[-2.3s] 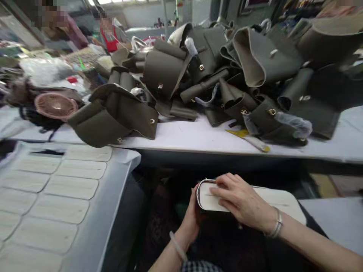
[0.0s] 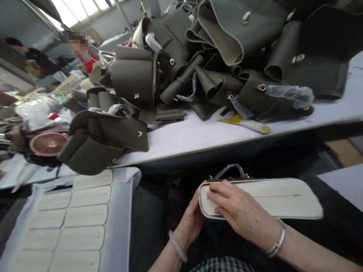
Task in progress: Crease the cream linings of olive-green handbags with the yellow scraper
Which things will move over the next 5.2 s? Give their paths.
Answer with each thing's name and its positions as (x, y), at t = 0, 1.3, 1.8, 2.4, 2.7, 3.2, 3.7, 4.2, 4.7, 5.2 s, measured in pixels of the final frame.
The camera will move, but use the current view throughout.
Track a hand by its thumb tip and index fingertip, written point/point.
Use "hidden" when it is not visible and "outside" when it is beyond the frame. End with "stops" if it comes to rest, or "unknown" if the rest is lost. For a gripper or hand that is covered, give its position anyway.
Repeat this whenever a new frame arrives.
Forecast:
olive-green handbag with cream lining: (260, 199) (261, 200) (262, 199) (264, 200) (262, 201) (237, 193) (239, 191) (242, 192) (239, 194) (248, 201)
left hand: (198, 192)/(208, 185) (199, 194)/(207, 185) (202, 196)/(204, 185) (206, 194)/(207, 182) (206, 197)/(201, 180) (285, 206)/(316, 203) (289, 207)/(321, 203) (305, 212)/(324, 205) (292, 207)/(304, 204) (303, 180)/(310, 188)
right hand: (219, 204)/(209, 203) (220, 205)/(208, 202) (218, 204)/(208, 202) (220, 203)/(209, 199) (225, 216)/(212, 212) (300, 182)/(281, 187) (288, 179)/(272, 181) (289, 176)/(279, 181) (278, 181)/(276, 185) (299, 188)/(287, 191)

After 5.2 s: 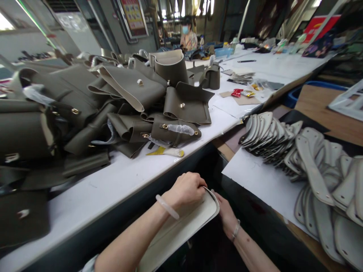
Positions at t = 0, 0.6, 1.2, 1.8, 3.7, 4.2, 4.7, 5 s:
olive-green handbag with cream lining: (179, 229) (176, 231) (174, 231) (175, 229) (182, 223) (191, 219) (183, 224) (178, 225)
left hand: (202, 189)/(209, 191) (203, 188)/(209, 190) (203, 191)/(210, 192) (203, 192)/(209, 192) (176, 205)/(183, 201) (185, 200)/(192, 196) (186, 211)/(192, 192) (189, 210)/(192, 200)
right hand: (209, 191)/(205, 197) (211, 196)/(206, 195) (211, 200)/(205, 194) (206, 193)/(212, 197) (182, 181)/(188, 186) (179, 178)/(182, 180) (178, 194)/(181, 196) (166, 176)/(171, 186)

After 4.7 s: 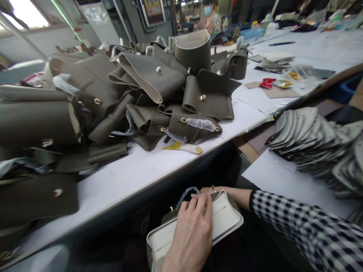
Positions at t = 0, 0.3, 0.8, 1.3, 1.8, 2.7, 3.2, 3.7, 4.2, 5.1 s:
olive-green handbag with cream lining: (199, 227) (195, 229) (199, 229) (202, 228) (201, 230) (193, 237) (192, 241) (197, 236) (195, 234) (187, 229)
left hand: (204, 216)/(211, 196) (208, 216)/(211, 204) (151, 212)/(157, 208) (172, 220)/(173, 205) (171, 221)/(174, 206) (161, 234)/(167, 233) (143, 227)/(154, 224) (156, 223)/(166, 221) (162, 230)/(166, 235) (222, 234)/(219, 241)
right hand: (193, 193)/(196, 195) (183, 174)/(187, 185) (176, 199)/(185, 208) (175, 208)/(176, 211) (172, 213)/(172, 210) (174, 219)/(168, 215) (158, 228)/(156, 221) (155, 232)/(152, 225) (188, 214)/(180, 206) (216, 203)/(209, 205)

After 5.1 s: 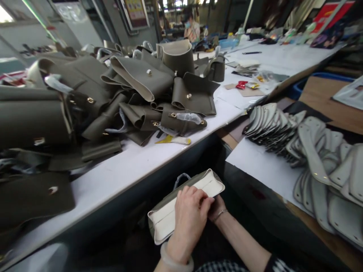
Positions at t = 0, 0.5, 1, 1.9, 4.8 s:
olive-green handbag with cream lining: (183, 204) (182, 202) (183, 203) (186, 200) (189, 197)
left hand: (210, 198)/(208, 204) (208, 195)/(205, 202) (207, 194)/(205, 201) (195, 207)/(195, 212) (234, 161)/(231, 190)

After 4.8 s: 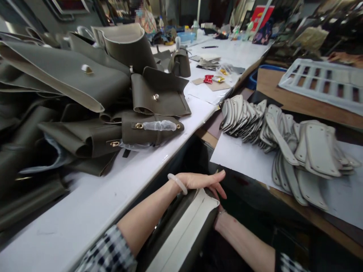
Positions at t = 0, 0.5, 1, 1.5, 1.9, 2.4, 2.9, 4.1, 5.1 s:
olive-green handbag with cream lining: (181, 234) (182, 231) (182, 234) (186, 231) (186, 228) (187, 228) (186, 227) (179, 235) (186, 238)
yellow scraper: hidden hidden hidden (231, 212) (230, 211) (230, 214) (228, 214) (212, 230) (200, 191)
left hand: (223, 170)/(226, 202) (222, 177)/(221, 207) (213, 211)/(219, 206) (215, 207)/(221, 190) (215, 205)/(216, 179) (215, 205)/(215, 175) (215, 205)/(215, 176) (200, 184)/(204, 180) (199, 191)/(204, 186)

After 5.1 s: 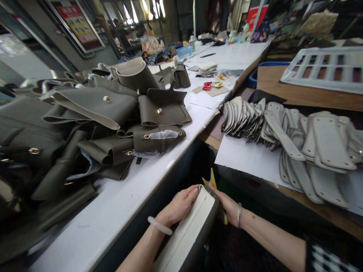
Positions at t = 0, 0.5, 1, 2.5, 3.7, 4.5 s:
yellow scraper: (205, 191) (202, 181) (210, 176) (214, 187) (208, 176) hidden
left hand: (199, 188)/(205, 186) (199, 189)/(205, 187) (199, 189)/(202, 202) (198, 188)/(201, 190) (198, 188)/(203, 188) (183, 195)/(185, 188)

